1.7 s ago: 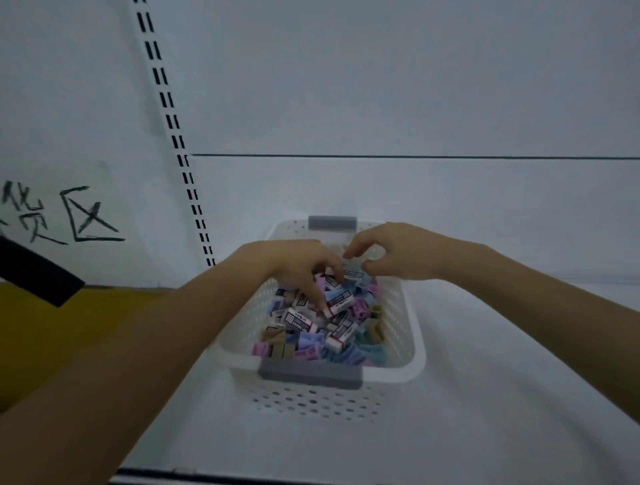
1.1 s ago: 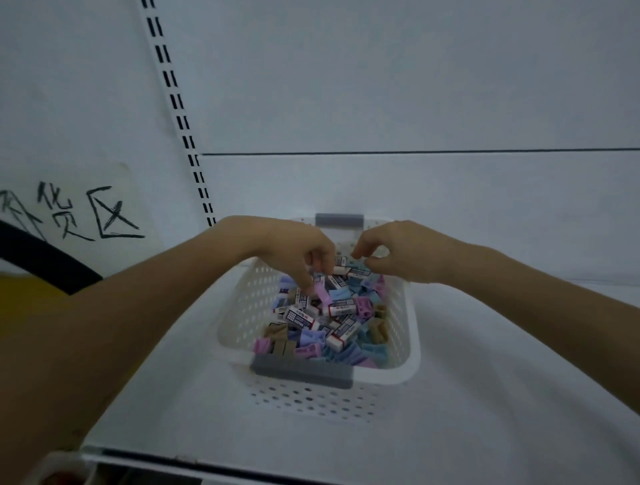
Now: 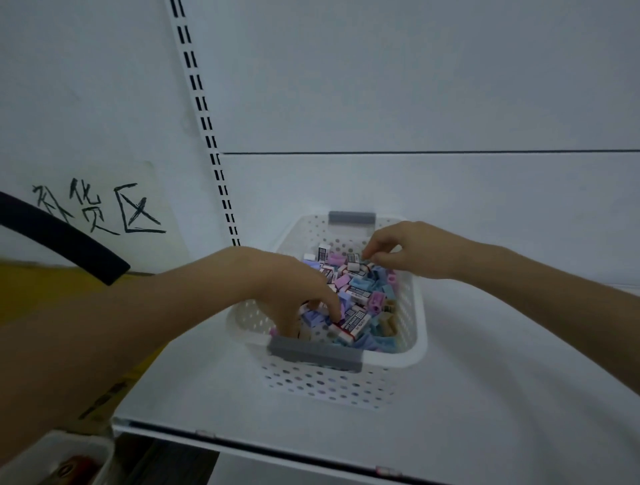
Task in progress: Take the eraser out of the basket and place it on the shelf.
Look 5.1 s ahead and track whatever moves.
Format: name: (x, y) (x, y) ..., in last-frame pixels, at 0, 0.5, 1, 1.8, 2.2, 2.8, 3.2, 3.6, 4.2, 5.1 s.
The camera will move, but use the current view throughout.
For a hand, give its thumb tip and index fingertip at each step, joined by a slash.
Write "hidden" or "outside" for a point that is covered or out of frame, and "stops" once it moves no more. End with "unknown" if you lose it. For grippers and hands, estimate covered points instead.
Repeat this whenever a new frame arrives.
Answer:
bunch of tan and pink erasers: hidden (311, 322) (317, 320) (324, 303) (322, 235) (332, 222) (325, 224) (319, 214) (531, 185) hidden
bunch of pink and lavender erasers: hidden hidden hidden hidden (335, 310) (329, 316) (325, 314) (333, 294) (596, 267) hidden
right hand: (367, 255)/(358, 255) (368, 253)/(359, 259) (368, 253)/(358, 257) (367, 256)/(358, 257) (351, 290)/(339, 284) (339, 312)/(296, 310) (324, 322)/(313, 319) (331, 304)/(323, 298) (586, 282)/(581, 270) unknown

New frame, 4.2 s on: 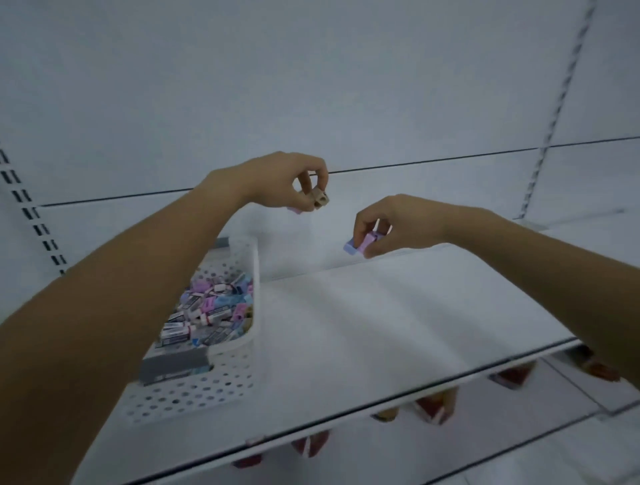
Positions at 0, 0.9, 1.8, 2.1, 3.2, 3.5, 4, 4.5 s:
bunch of tan and pink erasers: (318, 198) outside (622, 224) (606, 229) (603, 230) (603, 230) hidden hidden
bunch of pink and lavender erasers: (362, 243) outside (639, 225) (621, 227) (613, 229) (613, 229) hidden hidden
left hand: (314, 207)/(323, 194) outside (613, 230)/(611, 226) (597, 239)/(589, 217) (529, 188)/(513, 167) (415, 198)/(391, 176) (200, 236)/(193, 216) (172, 277)/(188, 261)
right hand: (364, 254)/(357, 247) outside (635, 229)/(631, 229) (618, 232)/(610, 220) (577, 233)/(550, 225) (489, 260)/(460, 244) (299, 257)/(269, 238) (222, 261)/(208, 252)

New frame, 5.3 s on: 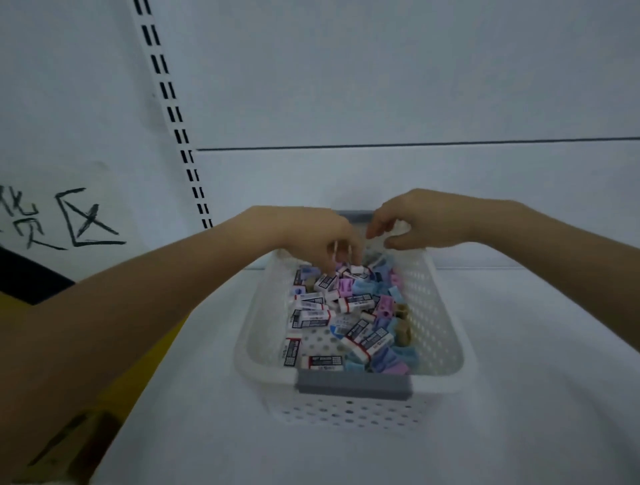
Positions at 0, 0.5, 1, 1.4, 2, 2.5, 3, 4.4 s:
bunch of blue and pink erasers: hidden (364, 285) (368, 286) (370, 286) (358, 257) (377, 286) (387, 299) (334, 220)
bunch of pink and tan erasers: (385, 307) (385, 307) (385, 307) (385, 307) (385, 307) (385, 307) (385, 307) (367, 313)
left hand: (339, 272)/(361, 260) (352, 294)/(393, 281) (355, 296)/(393, 283) (352, 298)/(379, 288) (352, 270)/(368, 262) (368, 304)/(396, 294) (378, 314)/(401, 302) (352, 236)/(347, 225)
right hand: (381, 240)/(364, 233) (390, 234)/(375, 233) (388, 235)/(373, 237) (388, 235)/(373, 239) (385, 238)/(370, 238) (383, 236)/(369, 239) (384, 235)/(370, 239) (376, 323)/(350, 312)

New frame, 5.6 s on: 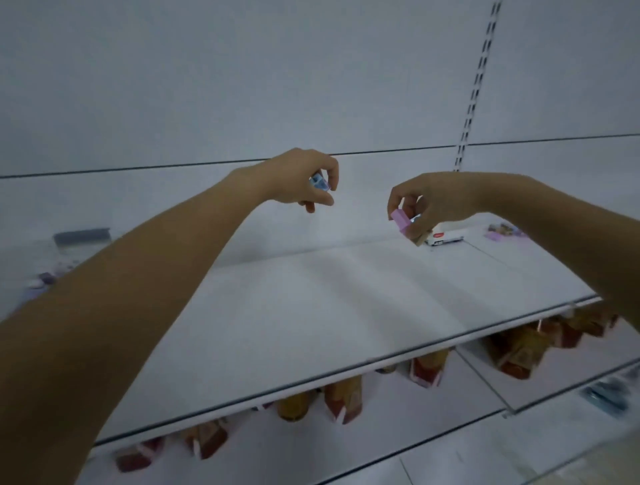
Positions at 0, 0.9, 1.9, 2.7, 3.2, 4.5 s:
bunch of blue and pink erasers: (319, 181) (532, 208) (551, 233) (585, 232) hidden hidden
bunch of pink and tan erasers: (406, 223) (587, 220) (547, 222) (585, 223) hidden hidden
left hand: (335, 198)/(331, 188) (532, 226)/(529, 218) (529, 240)/(505, 218) (407, 189)/(391, 163) (53, 233)/(56, 204) (42, 310)/(79, 287)
right hand: (406, 237)/(394, 223) (579, 232)/(574, 218) (529, 229)/(511, 223) (442, 242)/(417, 217) (188, 299)/(154, 274) (93, 278)/(80, 270)

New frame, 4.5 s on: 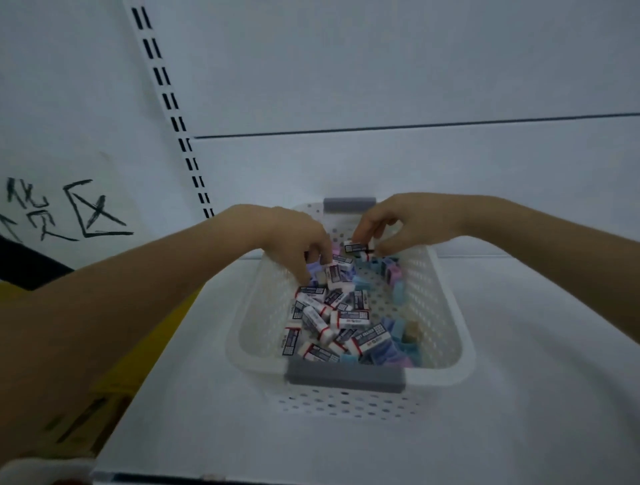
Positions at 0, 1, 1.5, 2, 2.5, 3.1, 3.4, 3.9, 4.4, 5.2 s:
bunch of purple erasers: (316, 270) (325, 254) (314, 209) (312, 208) (311, 209) (312, 210) (310, 208) (310, 208) (296, 201) (508, 136)
bunch of light blue erasers: (375, 268) (375, 268) (369, 267) (378, 278) (376, 279) (377, 278) (373, 273) (356, 276) (357, 268) (541, 223)
left hand: (315, 279)/(334, 258) (328, 271)/(338, 261) (325, 225)/(331, 210) (325, 222)/(332, 206) (325, 223)/(332, 207) (326, 223)/(332, 207) (324, 221)/(330, 205) (327, 222)/(332, 205) (327, 212)/(329, 194) (458, 147)/(463, 123)
right hand: (370, 255)/(351, 243) (371, 257)/(351, 248) (377, 285)/(344, 268) (385, 263)/(362, 264) (370, 264)/(342, 267) (355, 265)/(338, 273) (376, 296)/(332, 263) (366, 295)/(343, 274) (366, 279)/(346, 260) (525, 232)/(510, 214)

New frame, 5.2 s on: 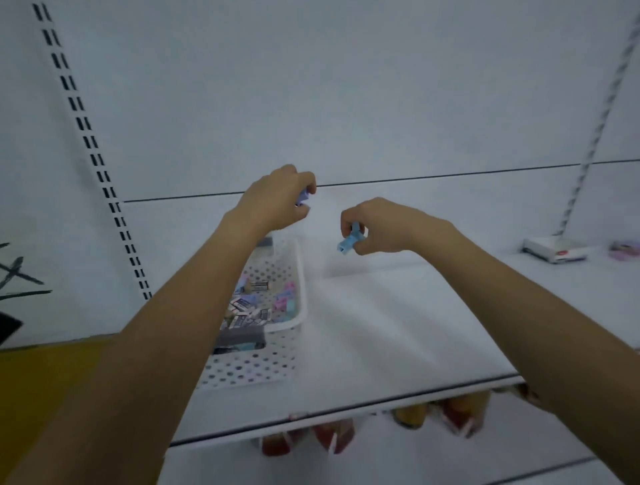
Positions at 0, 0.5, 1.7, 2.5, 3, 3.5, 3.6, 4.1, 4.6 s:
bunch of purple erasers: (302, 197) (601, 260) outside outside hidden hidden hidden hidden hidden
bunch of light blue erasers: (350, 240) outside outside outside hidden hidden hidden hidden hidden
left hand: (309, 201)/(312, 188) (559, 261)/(552, 247) outside/(631, 252) (569, 181)/(551, 173) (397, 214)/(374, 199) (241, 253)/(229, 228) (230, 253)/(221, 232) (237, 290)/(252, 266) (258, 281)/(256, 276)
right hand: (354, 248)/(345, 238) (631, 308)/(624, 295) outside (603, 245)/(578, 240) (449, 256)/(427, 253) (299, 250)/(287, 242) (281, 253)/(271, 246) (265, 265)/(256, 268) (268, 261)/(257, 260)

